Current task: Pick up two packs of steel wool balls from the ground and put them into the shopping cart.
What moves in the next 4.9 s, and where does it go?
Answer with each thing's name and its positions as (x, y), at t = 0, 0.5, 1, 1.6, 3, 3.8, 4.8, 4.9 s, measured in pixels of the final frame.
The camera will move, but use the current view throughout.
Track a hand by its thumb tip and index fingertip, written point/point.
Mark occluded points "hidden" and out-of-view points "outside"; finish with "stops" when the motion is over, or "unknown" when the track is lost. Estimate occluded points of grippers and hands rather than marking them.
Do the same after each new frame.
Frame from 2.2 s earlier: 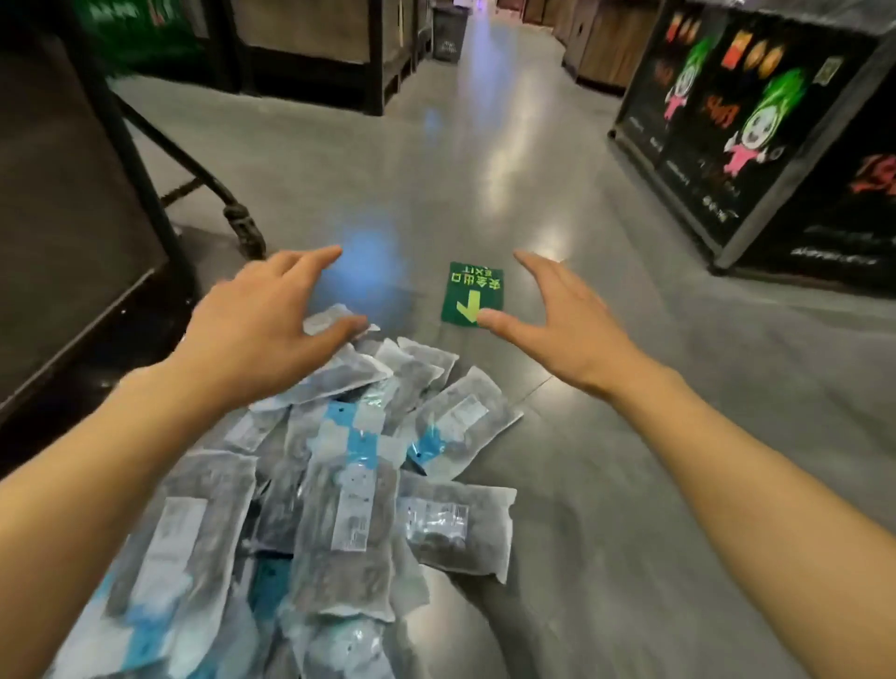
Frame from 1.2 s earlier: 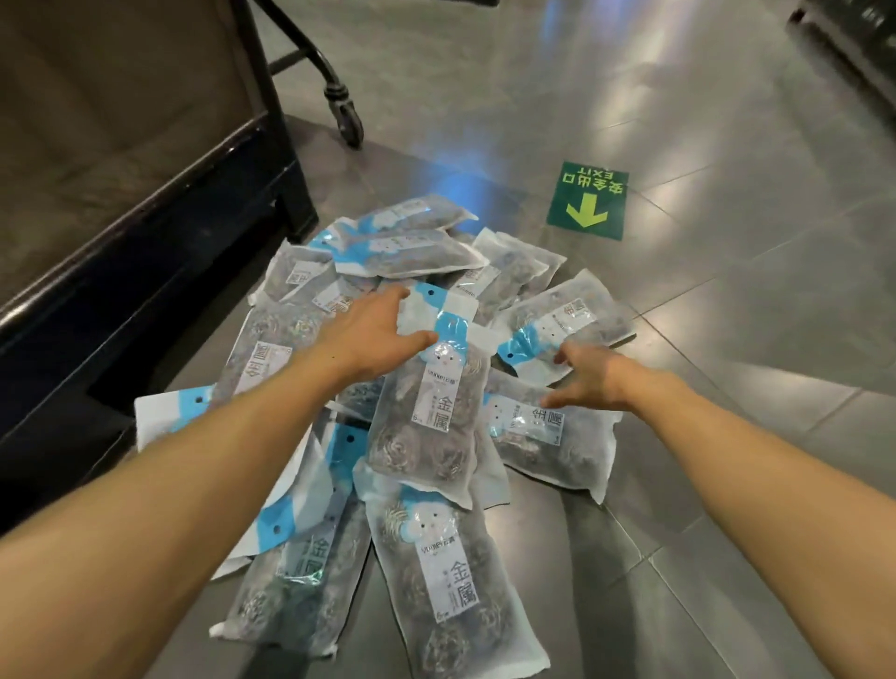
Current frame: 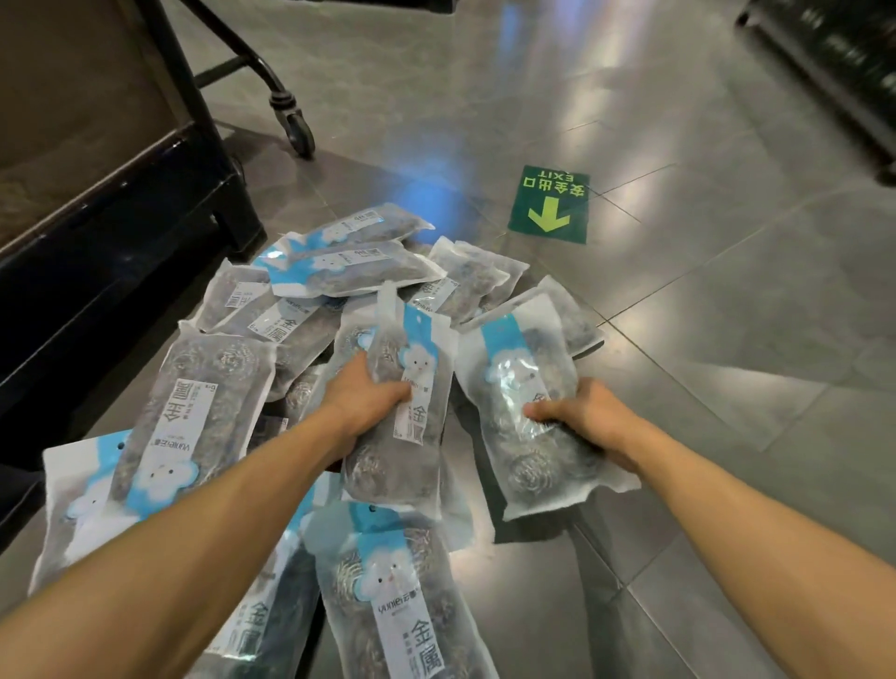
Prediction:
steel wool pack with blue label: (403, 406) (395, 305) outside hidden hidden hidden hidden hidden
steel wool pack with blue label: (529, 409) (545, 283) hidden hidden hidden hidden hidden hidden
left hand: (420, 393)/(401, 367) (398, 299)/(383, 274) unknown
right hand: (522, 414)/(533, 405) (542, 295)/(544, 278) unknown

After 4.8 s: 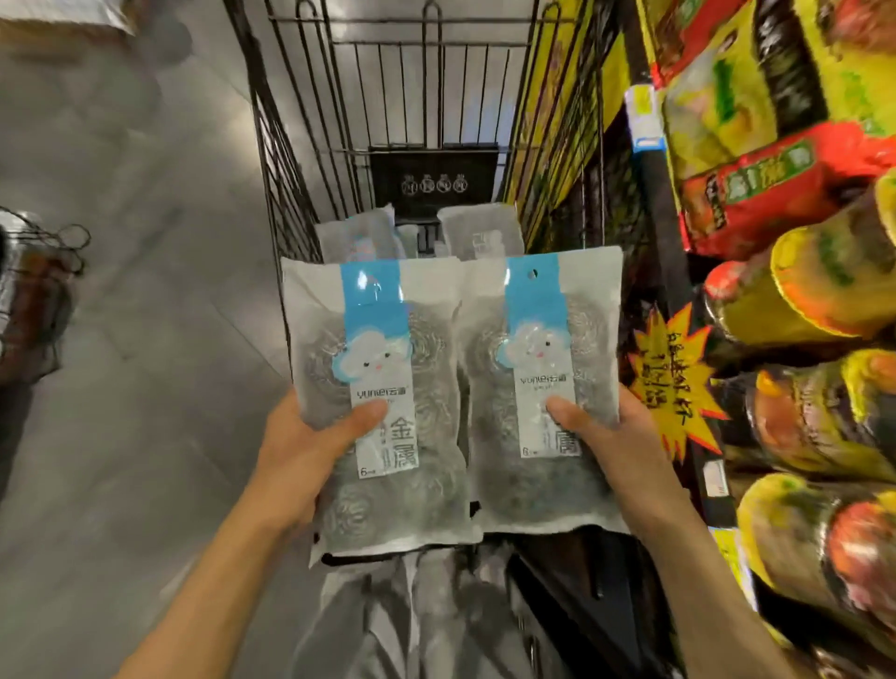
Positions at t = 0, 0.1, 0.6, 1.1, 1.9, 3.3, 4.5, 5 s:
steel wool pack with blue label: (381, 406) (391, 413) (400, 420) (399, 429) (338, 513) hidden hidden hidden
steel wool pack with blue label: (542, 392) (539, 389) (496, 411) (497, 419) (488, 518) hidden hidden hidden
left hand: (381, 415)/(375, 382) (391, 419)/(383, 393) (403, 416)/(390, 398) (399, 432)/(359, 396) (337, 193)/(356, 28) unknown
right hand: (552, 400)/(555, 376) (550, 398)/(551, 377) (496, 411)/(504, 396) (502, 423)/(537, 402) (528, 266)/(621, 154) unknown

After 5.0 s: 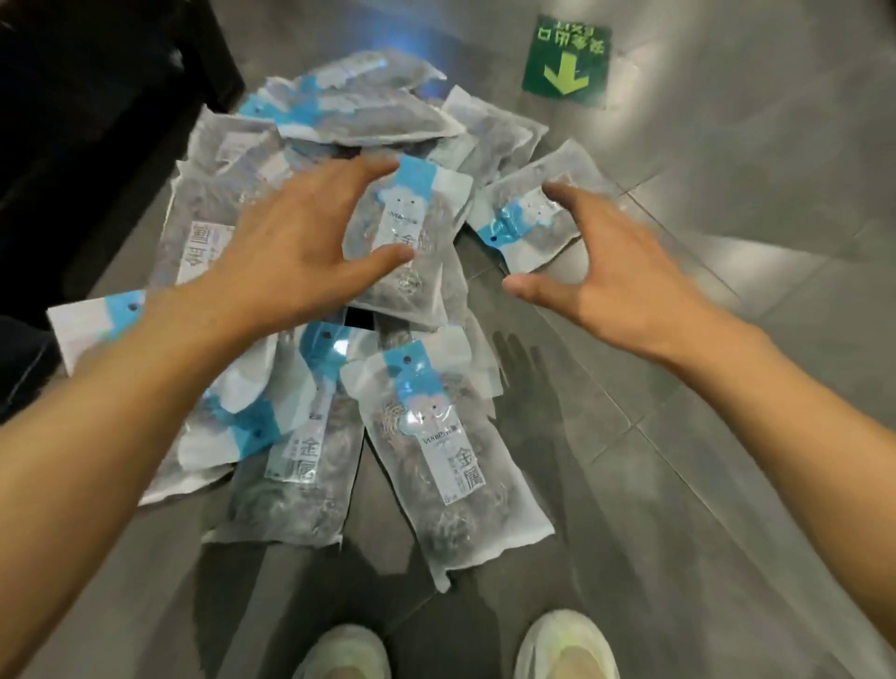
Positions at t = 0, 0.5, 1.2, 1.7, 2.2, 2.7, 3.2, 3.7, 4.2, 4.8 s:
steel wool pack with blue label: (445, 455) (445, 455) (427, 472) (452, 384) (468, 343) outside hidden hidden hidden hidden
steel wool pack with blue label: (210, 259) (210, 259) (210, 259) (222, 287) (293, 304) (239, 9) hidden hidden hidden hidden
left hand: (413, 247)/(389, 165) (316, 243)/(279, 172) (274, 259)/(235, 203) (229, 263)/(171, 255) (303, 309)/(293, 282) (259, 18)/outside unknown
right hand: (503, 275)/(546, 179) (463, 376)/(501, 321) (417, 457)/(421, 431) (452, 377)/(455, 354) (477, 332)/(473, 311) (618, 23)/(592, 19) unknown

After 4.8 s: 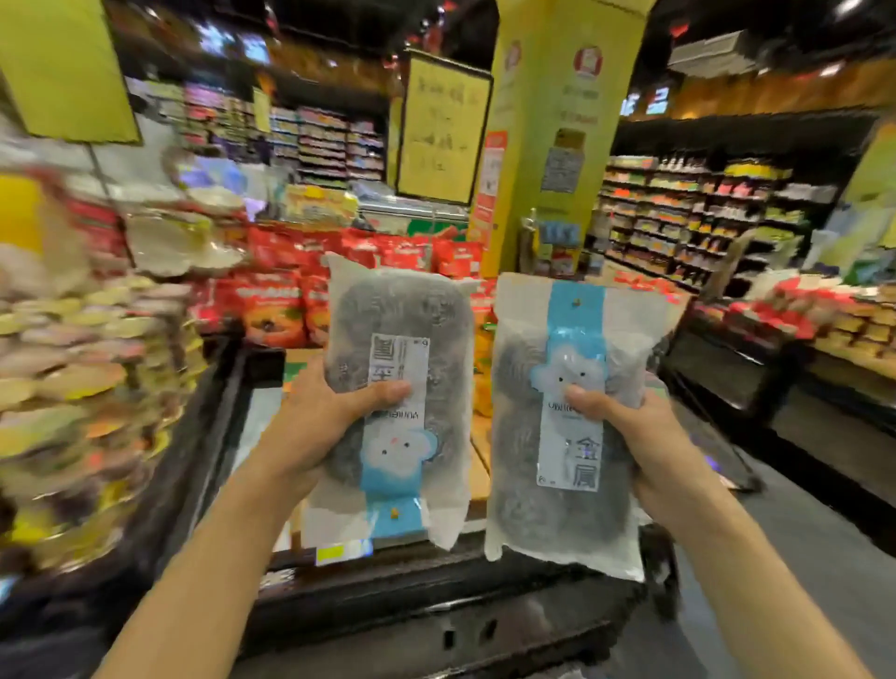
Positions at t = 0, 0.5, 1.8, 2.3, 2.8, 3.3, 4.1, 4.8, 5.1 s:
steel wool pack with blue label: (574, 423) outside outside outside outside outside outside outside hidden
steel wool pack with blue label: (396, 403) outside outside outside outside outside outside hidden hidden
left hand: (409, 396)/(397, 365) outside outside outside outside outside outside outside outside/(42, 480)
right hand: (570, 400)/(561, 373) outside outside outside outside outside outside outside (66, 576)/(193, 479)

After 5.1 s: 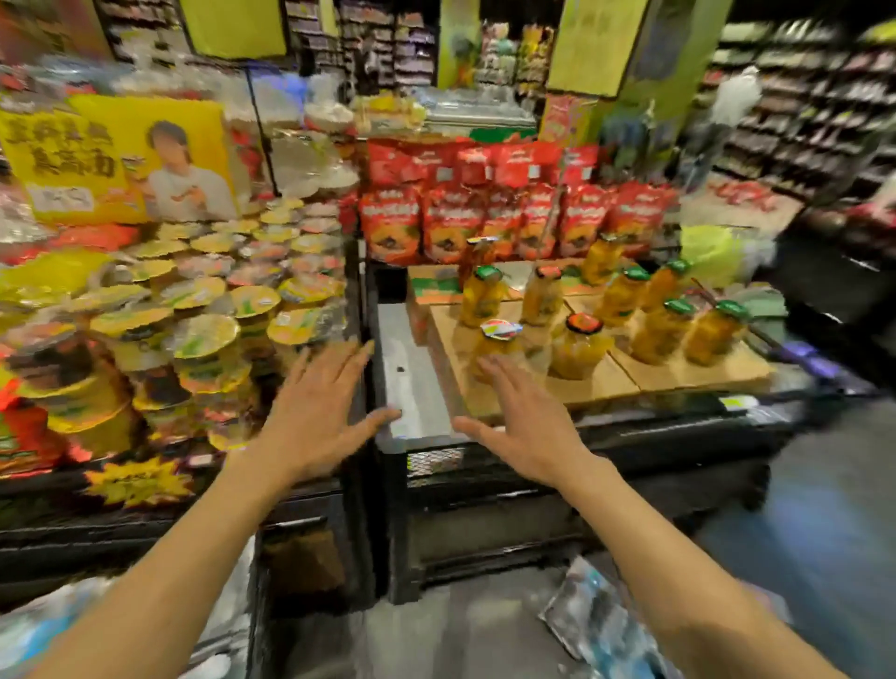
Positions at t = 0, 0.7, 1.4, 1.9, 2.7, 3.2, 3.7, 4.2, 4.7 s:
steel wool pack with blue label: hidden (710, 678) (710, 678) (710, 678) (710, 678) outside (701, 677) outside outside
left hand: (399, 403)/(365, 356) outside outside/(894, 461) (733, 636)/(734, 594) (678, 633)/(678, 596) (670, 631)/(669, 599) (673, 630)/(671, 604) (721, 610)/(710, 604) (721, 614)/(718, 614)
right hand: (455, 413)/(479, 355) outside outside (759, 660)/(794, 650) (722, 678)/outside outside (702, 672)/(705, 672) outside outside

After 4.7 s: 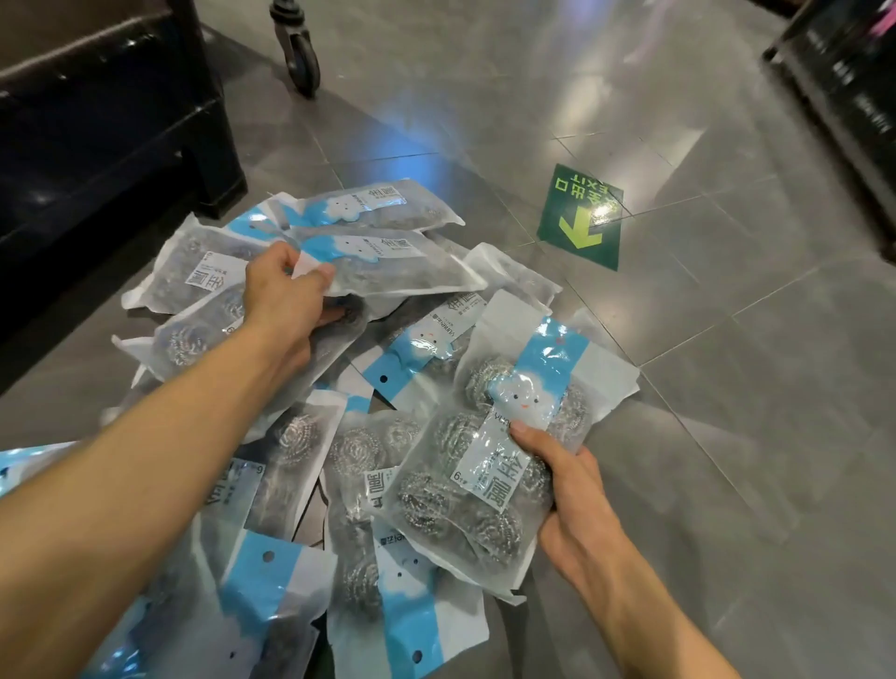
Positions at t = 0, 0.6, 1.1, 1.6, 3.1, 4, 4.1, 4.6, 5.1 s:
steel wool pack with blue label: (501, 441) (469, 449) (458, 463) (460, 470) hidden hidden hidden hidden hidden
steel wool pack with blue label: (389, 262) (244, 334) (277, 462) (313, 444) hidden hidden hidden hidden hidden
left hand: (327, 267)/(317, 270) (164, 213)/(155, 219) (287, 423)/(252, 391) (321, 497)/(314, 443) unknown
right hand: (508, 434)/(505, 408) (477, 449)/(472, 404) (463, 458)/(459, 421) (466, 464)/(460, 430) unknown

